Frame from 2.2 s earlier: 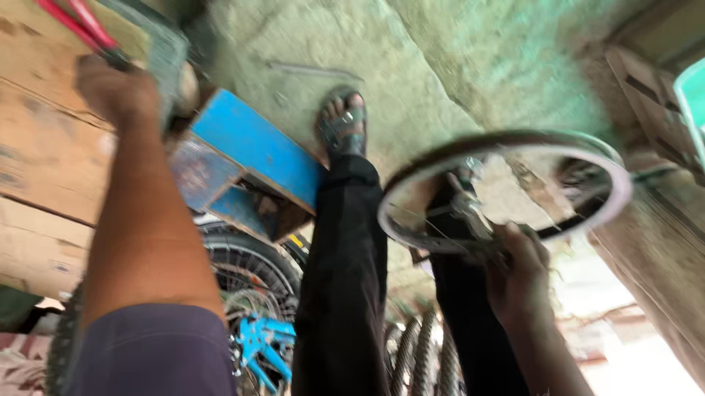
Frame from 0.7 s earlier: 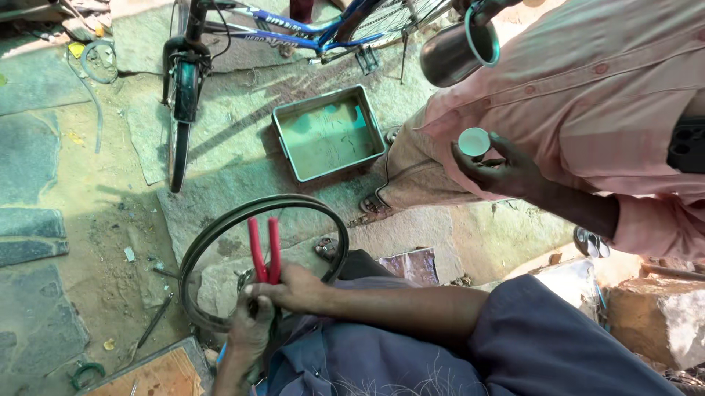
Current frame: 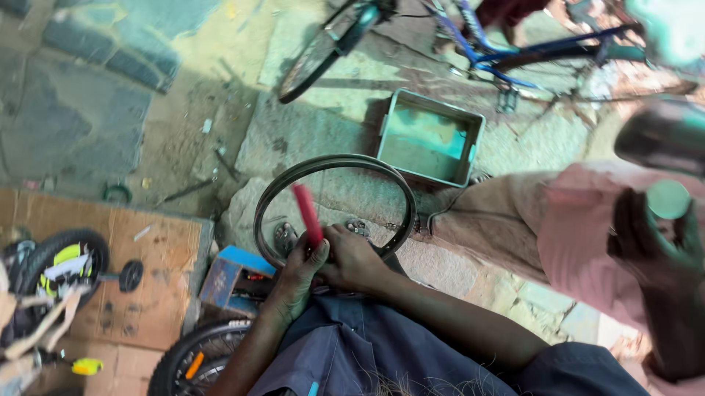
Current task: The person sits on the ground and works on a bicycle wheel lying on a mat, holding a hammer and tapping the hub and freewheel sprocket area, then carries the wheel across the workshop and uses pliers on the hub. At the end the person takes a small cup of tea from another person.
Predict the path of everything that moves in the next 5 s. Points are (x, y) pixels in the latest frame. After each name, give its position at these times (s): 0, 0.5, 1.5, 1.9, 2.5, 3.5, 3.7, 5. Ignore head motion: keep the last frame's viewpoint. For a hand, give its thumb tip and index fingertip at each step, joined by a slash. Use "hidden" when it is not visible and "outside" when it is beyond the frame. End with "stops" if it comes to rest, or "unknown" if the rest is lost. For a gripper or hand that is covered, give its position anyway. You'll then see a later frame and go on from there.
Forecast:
small bicycle wheel rim with hub and sprocket: (335, 218) (278, 216) (110, 100) outside outside outside outside outside
red-handled pliers: (313, 229) (309, 213) (249, 71) outside outside outside outside outside
left hand: (319, 244)/(323, 232) (262, 249)/(250, 240) (92, 121)/(114, 134) outside outside outside outside outside
right hand: (318, 266)/(319, 241) (293, 220)/(290, 228) (253, 98)/(257, 76) outside outside outside outside outside

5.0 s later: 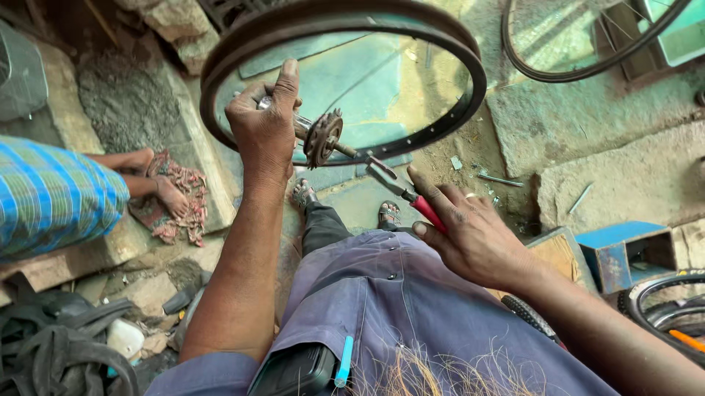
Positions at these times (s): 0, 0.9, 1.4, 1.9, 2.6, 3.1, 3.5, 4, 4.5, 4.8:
small bicycle wheel rim with hub and sprocket: (343, 86) (368, 100) (365, 92) (349, 51) (310, 43) (301, 150) (340, 208) (301, 102) (331, 173) (343, 192)
red-handled pliers: (416, 201) (420, 207) (412, 209) (426, 211) (414, 229) (418, 229) (427, 221) (400, 211) (386, 223) (385, 215)
left hand: (289, 71)/(294, 100) (326, 78)/(321, 92) (314, 86)/(307, 81) (300, 67)/(311, 82) (314, 62)/(322, 89) (317, 59)/(325, 86) (332, 60)/(336, 84) (306, 70)/(310, 75) (298, 63)/(308, 83) (304, 66)/(315, 85)
right hand: (416, 229)/(414, 169) (424, 244)/(424, 197) (427, 247)/(413, 235) (428, 240)/(419, 235) (447, 277)/(412, 269) (453, 275)/(419, 267) (458, 265)/(428, 247) (432, 243)/(386, 216) (427, 215)/(376, 251) (426, 237)/(374, 235)

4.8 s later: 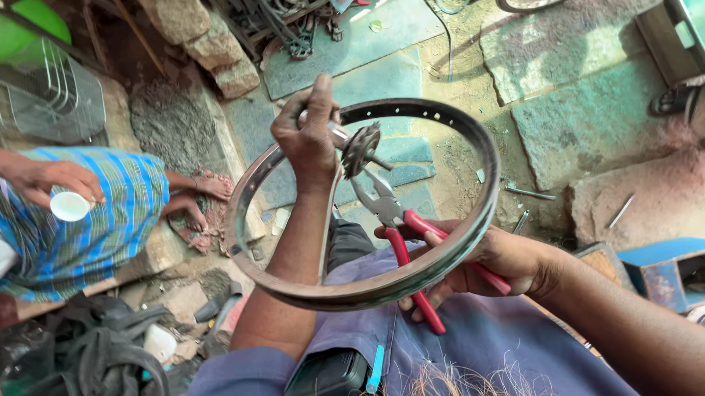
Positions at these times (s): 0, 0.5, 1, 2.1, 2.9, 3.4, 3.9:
small bicycle wheel rim with hub and sprocket: (361, 202) (442, 229) (369, 150) (331, 232) (396, 218) (376, 191) (376, 191)
red-handled pliers: (404, 225) (430, 205) (436, 214) (468, 243) stops
left hand: (323, 84)/(333, 101) (402, 100)/(401, 115) (327, 115)/(338, 118) (317, 242)/(326, 245) (315, 293)/(318, 292) (299, 327)/(297, 325) unknown
right hand: (439, 245)/(389, 243) (414, 220)/(418, 226) (444, 261)/(443, 227) (437, 242)/(431, 243) (416, 237)/(427, 246) (441, 293)/(455, 292) (466, 200)/(472, 189)

